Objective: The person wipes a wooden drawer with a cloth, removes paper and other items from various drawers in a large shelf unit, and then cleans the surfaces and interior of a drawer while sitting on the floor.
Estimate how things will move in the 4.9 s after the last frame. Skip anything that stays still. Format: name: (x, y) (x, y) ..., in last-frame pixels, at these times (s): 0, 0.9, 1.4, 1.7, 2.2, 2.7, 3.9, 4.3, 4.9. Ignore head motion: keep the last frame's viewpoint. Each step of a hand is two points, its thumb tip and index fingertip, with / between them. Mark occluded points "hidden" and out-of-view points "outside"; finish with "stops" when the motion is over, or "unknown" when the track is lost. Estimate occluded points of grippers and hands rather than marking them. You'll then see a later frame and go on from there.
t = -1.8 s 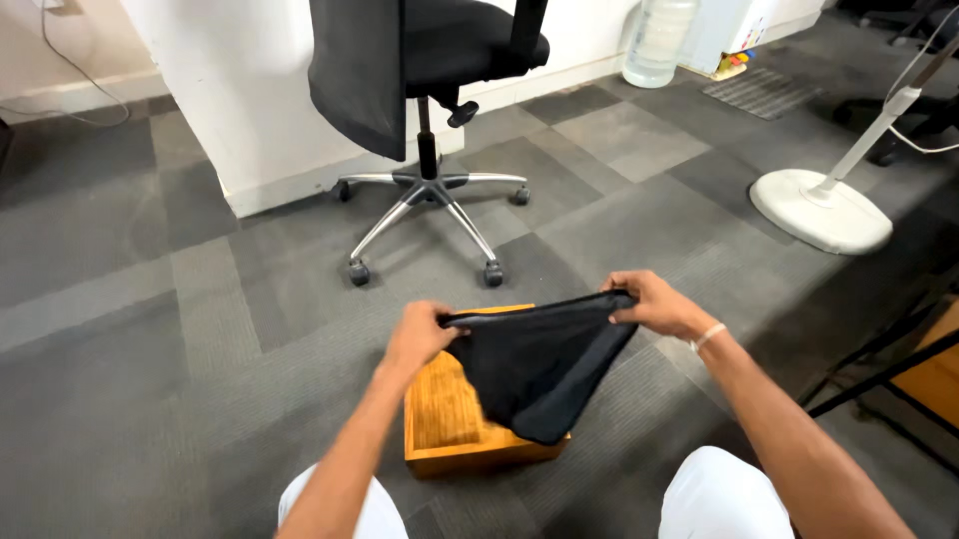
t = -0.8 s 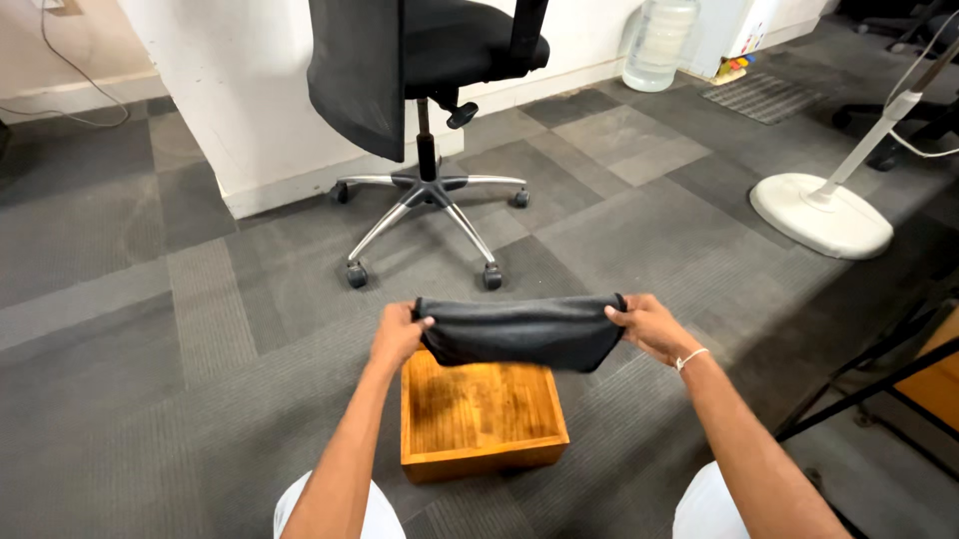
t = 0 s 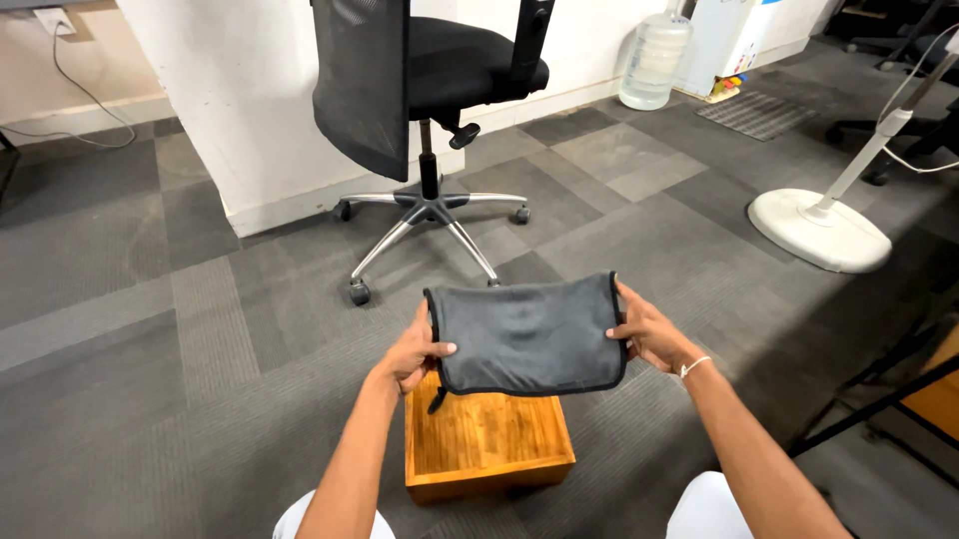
dark grey cloth: (527, 338) (550, 331) (513, 357) (494, 362) (503, 347) (523, 379) (823, 361) outside hidden
open wooden drawer: (487, 427) (487, 427) (487, 427) (487, 427) (487, 427) (487, 427) hidden (634, 214) outside
left hand: (453, 352)/(435, 297) (451, 371)/(457, 356) (474, 319)/(461, 344) (462, 334)/(455, 347) (469, 337)/(460, 310) (502, 373)/(482, 314) unknown
right hand: (610, 333)/(616, 281) (626, 279)/(562, 250) (589, 302)/(526, 318) (527, 352)/(517, 351) (573, 300)/(562, 308) (587, 351)/(528, 354) (878, 330)/(824, 333) outside unknown

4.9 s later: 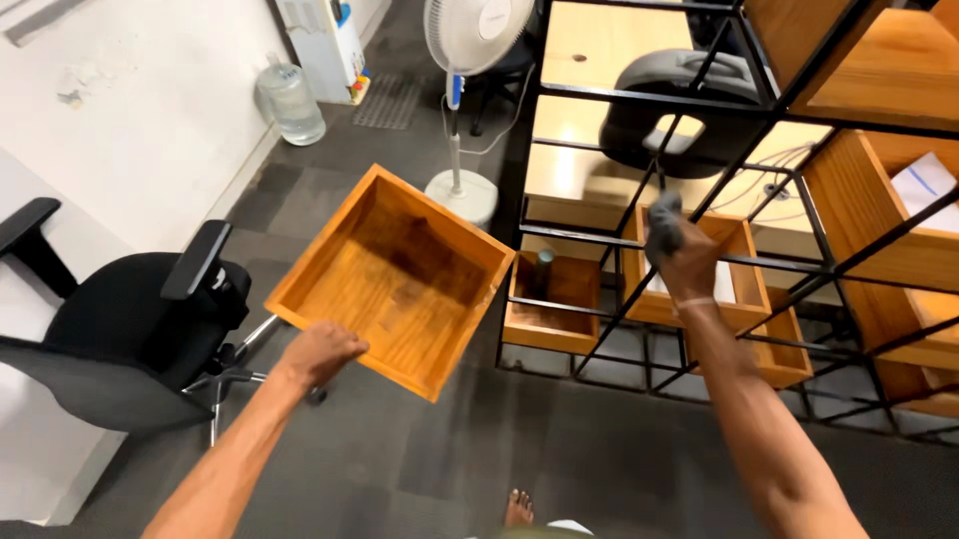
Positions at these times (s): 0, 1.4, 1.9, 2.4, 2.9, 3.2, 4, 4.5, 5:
dark grey cloth: (664, 228) (685, 246) (642, 163) (520, 155) (527, 241) (545, 240) (714, 423) (687, 408) (699, 358)
open wooden drawer: (393, 281) (427, 239) (412, 215) (383, 208) (387, 241) (409, 293) (542, 398) (623, 325) (624, 285)
left hand: (348, 354)/(350, 355) (407, 311)/(417, 297) (392, 296)/(402, 280) (369, 295)/(376, 278) (368, 325)/(379, 305) (388, 369)/(398, 350) (514, 467)/(521, 453) (580, 375)/(589, 372) (597, 333)/(600, 322)
right hand: (663, 246)/(662, 232) (651, 243)/(658, 240) (640, 162)/(643, 165) (515, 143)/(518, 146) (521, 225)/(526, 231) (565, 268)/(553, 251) (694, 399)/(674, 358) (662, 399)/(658, 393) (675, 333)/(671, 332)

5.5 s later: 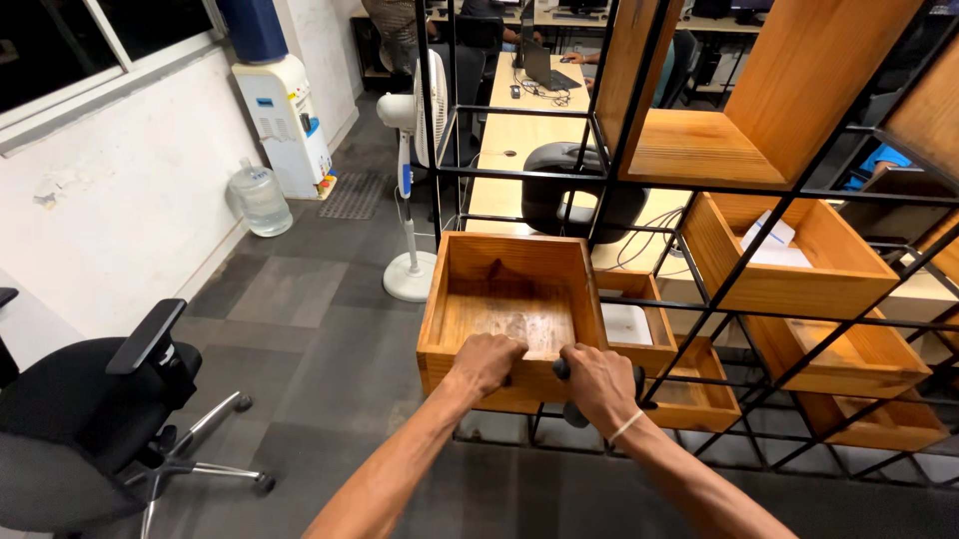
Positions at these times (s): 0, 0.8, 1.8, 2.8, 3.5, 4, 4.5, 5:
dark grey cloth: (596, 389) (596, 291) (587, 281) (592, 280) (588, 284) (614, 407) (651, 374) (629, 319)
open wooden drawer: (511, 317) (516, 250) (508, 235) (511, 239) (511, 240) (520, 241) (515, 242) (507, 239)
left hand: (508, 363)/(513, 356) (511, 294)/(517, 285) (509, 278)/(513, 267) (512, 274)/(515, 266) (507, 276)/(514, 268) (516, 278)/(525, 271) (511, 291)/(515, 270) (526, 355)/(526, 339)
right hand: (575, 370)/(570, 365) (539, 287)/(548, 285) (542, 269)/(543, 267) (541, 265)/(549, 269) (540, 268)/(543, 266) (625, 357)/(645, 372) (670, 358)/(673, 355) (606, 314)/(609, 303)

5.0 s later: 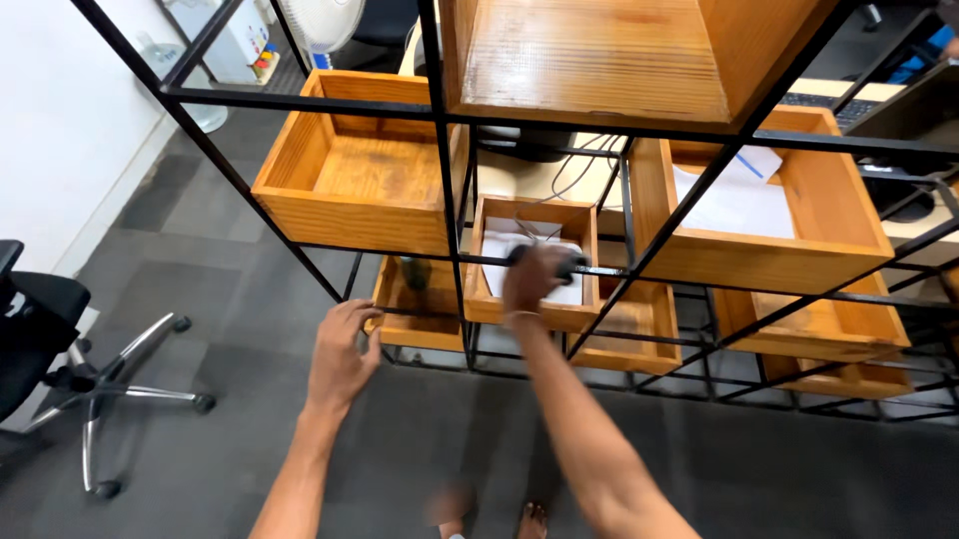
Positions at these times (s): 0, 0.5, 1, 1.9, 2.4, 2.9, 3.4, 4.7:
dark grey cloth: (551, 264) (534, 240) (514, 167) (616, 192) (611, 276) (567, 274) (780, 280) (782, 239)
white paper sheets: (734, 198) (734, 198) (734, 198) (734, 198) (734, 198) (734, 198) (734, 198) (685, 208)
left hand: (379, 326)/(377, 308) (521, 281)/(517, 258) (534, 285)/(526, 274) (523, 282)/(518, 276) (527, 281)/(520, 277) (517, 278)/(526, 271) (754, 216)/(754, 216) (690, 185)/(688, 177)
right hand: (525, 256)/(531, 243) (547, 218)/(549, 221) (513, 167)/(511, 161) (601, 196)/(600, 199) (611, 264)/(615, 261) (574, 281)/(583, 272) (802, 269)/(791, 252) (801, 205)/(806, 198)

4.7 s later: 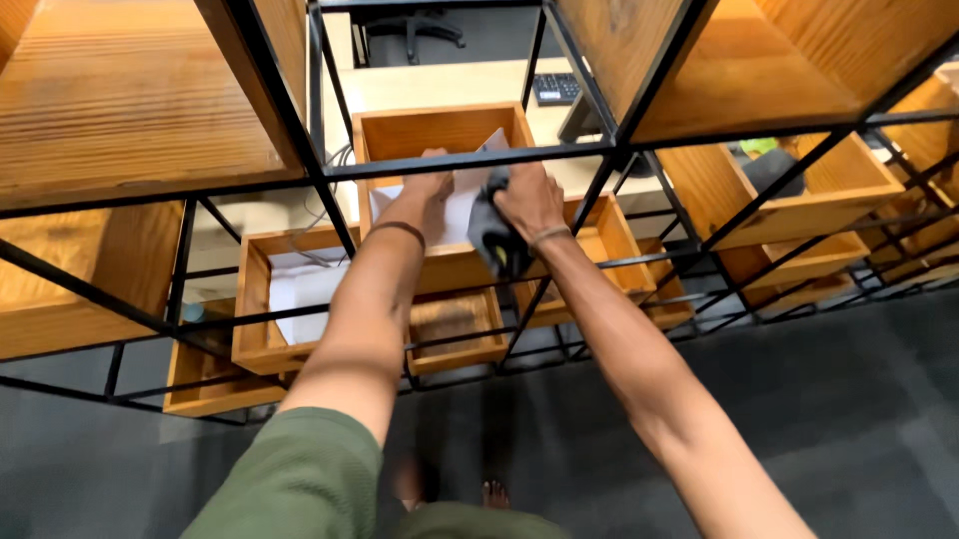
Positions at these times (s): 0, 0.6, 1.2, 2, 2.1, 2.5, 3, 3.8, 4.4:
dark grey cloth: (499, 228) (501, 219) (531, 194) (513, 190) (510, 202) (508, 184) (624, 258) (725, 271) (502, 264)
white paper sheets: (454, 202) (495, 169) (436, 299) (9, 238) (25, 233) outside outside stops
left hand: (446, 181)/(444, 172) (459, 174)/(455, 174) (341, 294)/(342, 274) outside (12, 231)/(2, 236) outside (484, 279)/(475, 217) (465, 240)/(454, 242) (466, 232)/(450, 225)
right hand: (503, 193)/(509, 184) (514, 209)/(512, 192) (532, 196)/(531, 181) (546, 181)/(545, 173) (539, 189)/(534, 169) (524, 179)/(535, 170) (665, 237)/(654, 232) (754, 247)/(765, 234) (537, 241)/(520, 235)

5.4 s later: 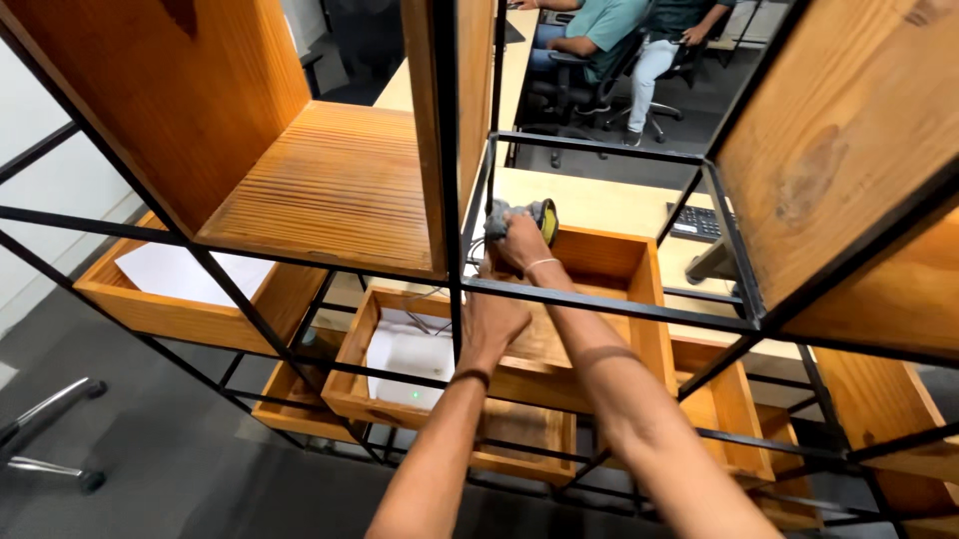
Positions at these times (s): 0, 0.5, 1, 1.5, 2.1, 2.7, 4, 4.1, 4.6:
dark grey cloth: (518, 222) (561, 291) (672, 252) (674, 339) (568, 319) (510, 266) (561, 264) (536, 255) (657, 237)
left hand: (522, 300)/(496, 258) (545, 293)/(523, 249) (555, 307)/(512, 271) (472, 375)/(472, 362) (461, 289)/(477, 298) (486, 280)/(506, 266) (501, 280)/(485, 249) (501, 279)/(490, 255) (513, 280)/(503, 283)
right hand: (499, 239)/(502, 232) (575, 259)/(564, 255) (653, 265)/(655, 263) (623, 335)/(629, 330) (590, 294)/(588, 288) (501, 253)/(499, 255) (508, 257)/(504, 252) (504, 253)/(500, 246) (634, 252)/(630, 231)

